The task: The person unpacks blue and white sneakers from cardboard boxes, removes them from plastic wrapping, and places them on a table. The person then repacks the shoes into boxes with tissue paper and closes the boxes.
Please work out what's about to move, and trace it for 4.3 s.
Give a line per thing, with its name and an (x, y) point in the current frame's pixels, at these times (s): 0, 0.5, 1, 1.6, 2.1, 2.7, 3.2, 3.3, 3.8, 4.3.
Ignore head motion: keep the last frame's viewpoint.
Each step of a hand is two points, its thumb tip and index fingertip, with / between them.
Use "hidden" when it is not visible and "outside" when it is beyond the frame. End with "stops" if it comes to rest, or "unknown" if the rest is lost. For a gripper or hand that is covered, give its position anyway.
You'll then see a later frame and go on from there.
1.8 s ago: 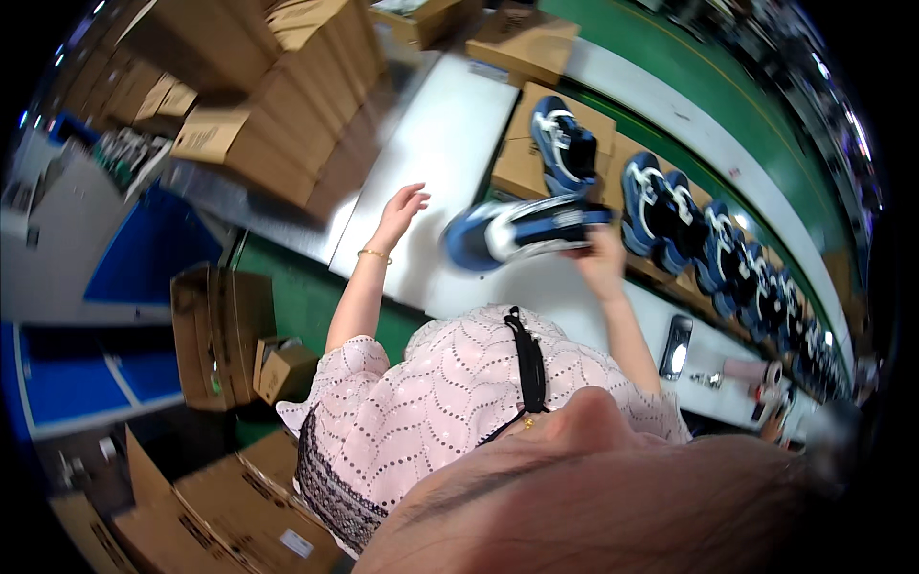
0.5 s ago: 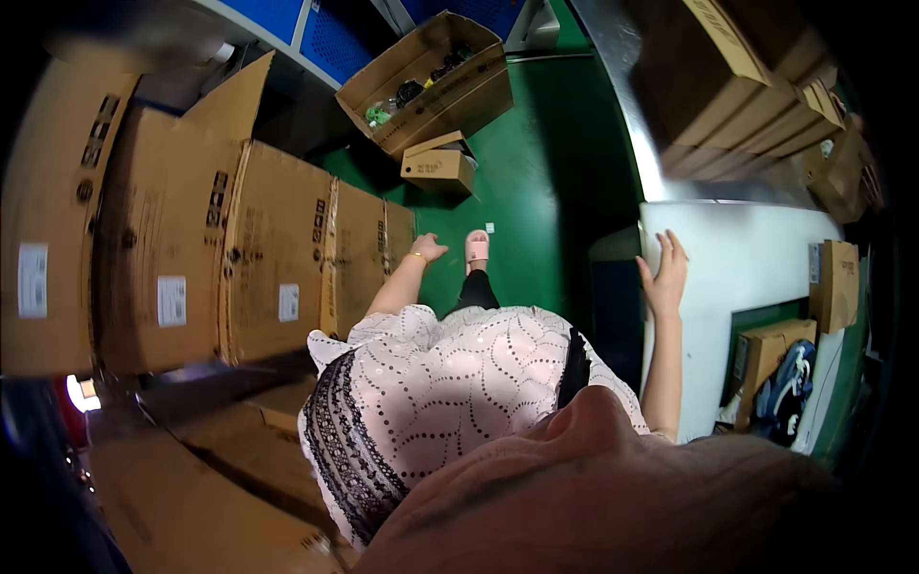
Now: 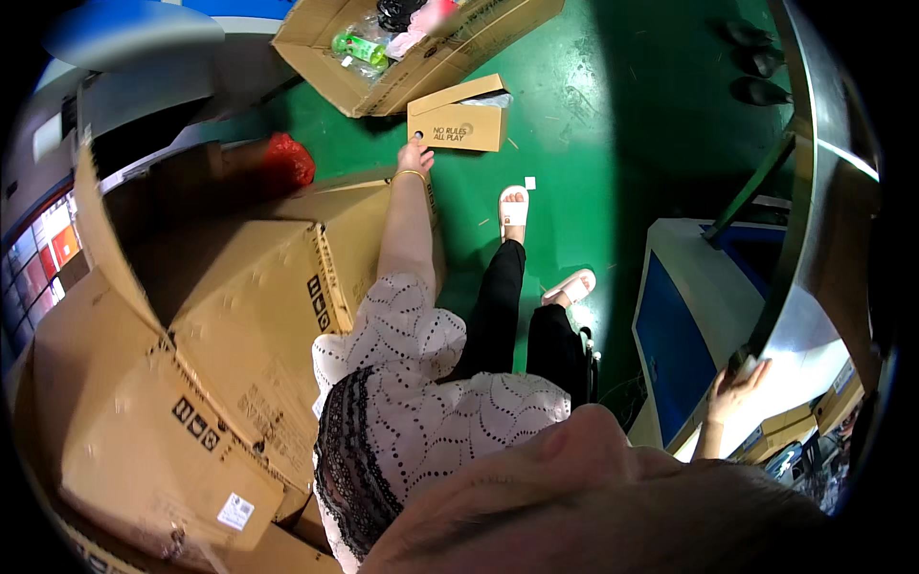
brown 361° kids shoebox: (459, 118) (463, 123) (464, 133) (484, 164) (649, 270) (763, 292) (825, 205) stops
left hand: (413, 137)/(418, 141) (410, 100)/(405, 118) (415, 120)/(399, 137) (514, 190)/(514, 155) (638, 451)/(706, 456) unknown
right hand: (733, 363)/(765, 359) (742, 371)/(772, 373) (739, 381)/(771, 384) (738, 365)/(774, 366) (729, 360)/(760, 361) (666, 470)/(677, 471) (658, 466)/(673, 472) (660, 464)/(674, 471) stops

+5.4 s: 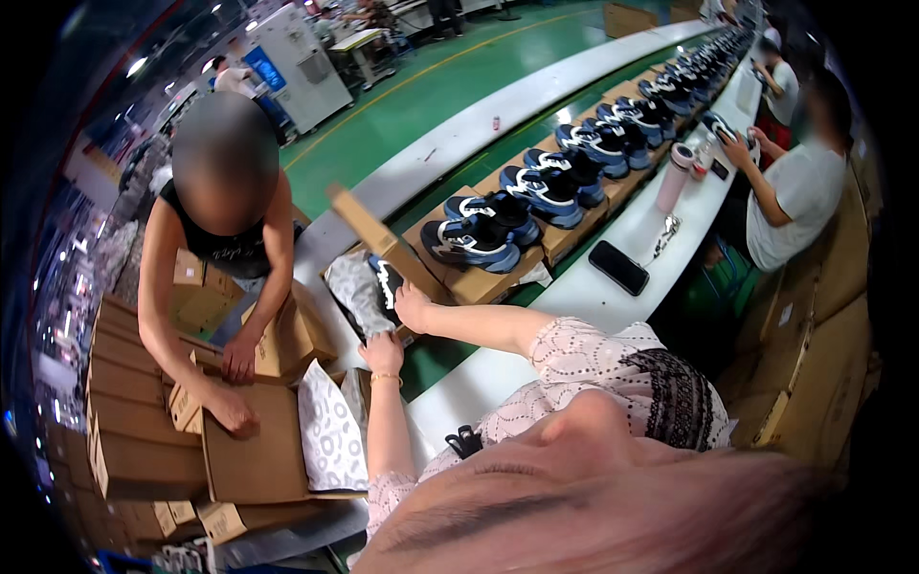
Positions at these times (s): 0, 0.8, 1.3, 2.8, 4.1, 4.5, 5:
brown 361° kids shoebox: (294, 438) (294, 438) (294, 438) (294, 438) (360, 441) (346, 456) (364, 448)
brown 361° kids shoebox: (382, 280) (381, 305) (394, 310) (396, 317) (384, 343) stops
blue and white sneaker: (388, 284) (390, 313) (403, 319) (460, 410) (423, 279) (402, 287) (402, 287)
blue and white sneaker: hidden hidden hidden (412, 237) (383, 322) stops
left hand: (410, 333)/(393, 336) (423, 359)/(415, 358) (416, 367)/(397, 360) (433, 372)/(427, 358) (360, 491)/(356, 501) (314, 419)/(307, 418) (358, 500)/(353, 502)
right hand: (411, 317)/(408, 303) (430, 343)/(428, 344) (419, 343)/(414, 336) (490, 257)/(475, 240) (456, 297)/(461, 284) (448, 435)/(458, 422) (417, 391)/(424, 385)

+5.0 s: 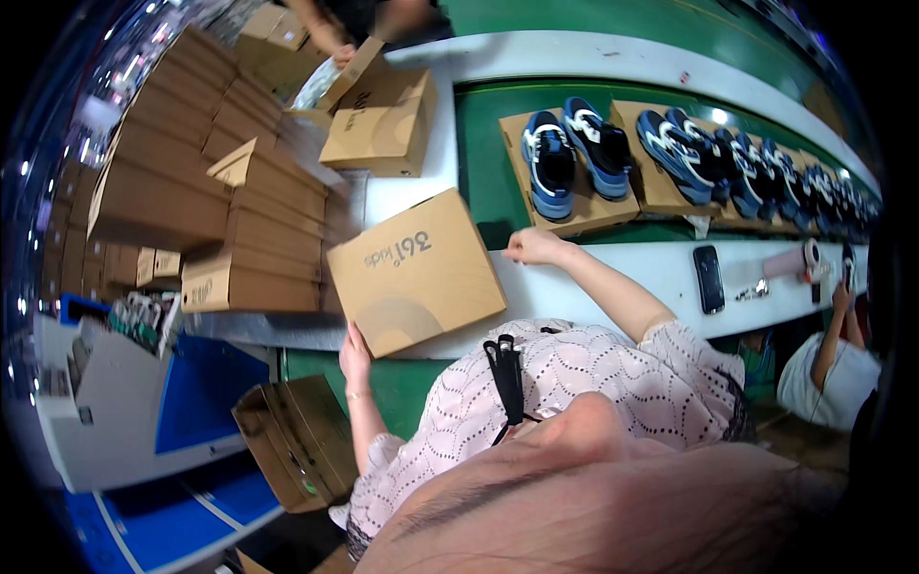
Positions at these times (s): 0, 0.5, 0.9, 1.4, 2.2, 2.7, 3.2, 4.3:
brown 361° kids shoebox: (416, 273) (466, 243) (467, 245) (487, 163) (502, 157) (491, 163) (519, 157) (504, 176)
blue and white sneaker: hidden hidden hidden hidden (519, 162) (512, 168) (505, 146) (488, 279)
blue and white sneaker: hidden hidden hidden hidden hidden hidden (486, 199) (550, 165)
white patterned tissue paper: (392, 235) (392, 235) (392, 235) (392, 235) (392, 235) (461, 163) (450, 153) (488, 172)
left hand: (362, 324)/(353, 323) (442, 321)/(435, 312) (388, 255)/(383, 239) (468, 185)/(453, 170) (484, 236)/(481, 220) (498, 226)/(490, 217) (486, 209)/(479, 194) (433, 229)/(436, 211)
right hand: (505, 246)/(511, 245) (545, 191)/(540, 196) (513, 244)/(522, 239) (531, 237)/(531, 232) (519, 211)/(522, 210) (507, 209)/(507, 203) (514, 139)/(514, 139) (590, 169)/(587, 163)

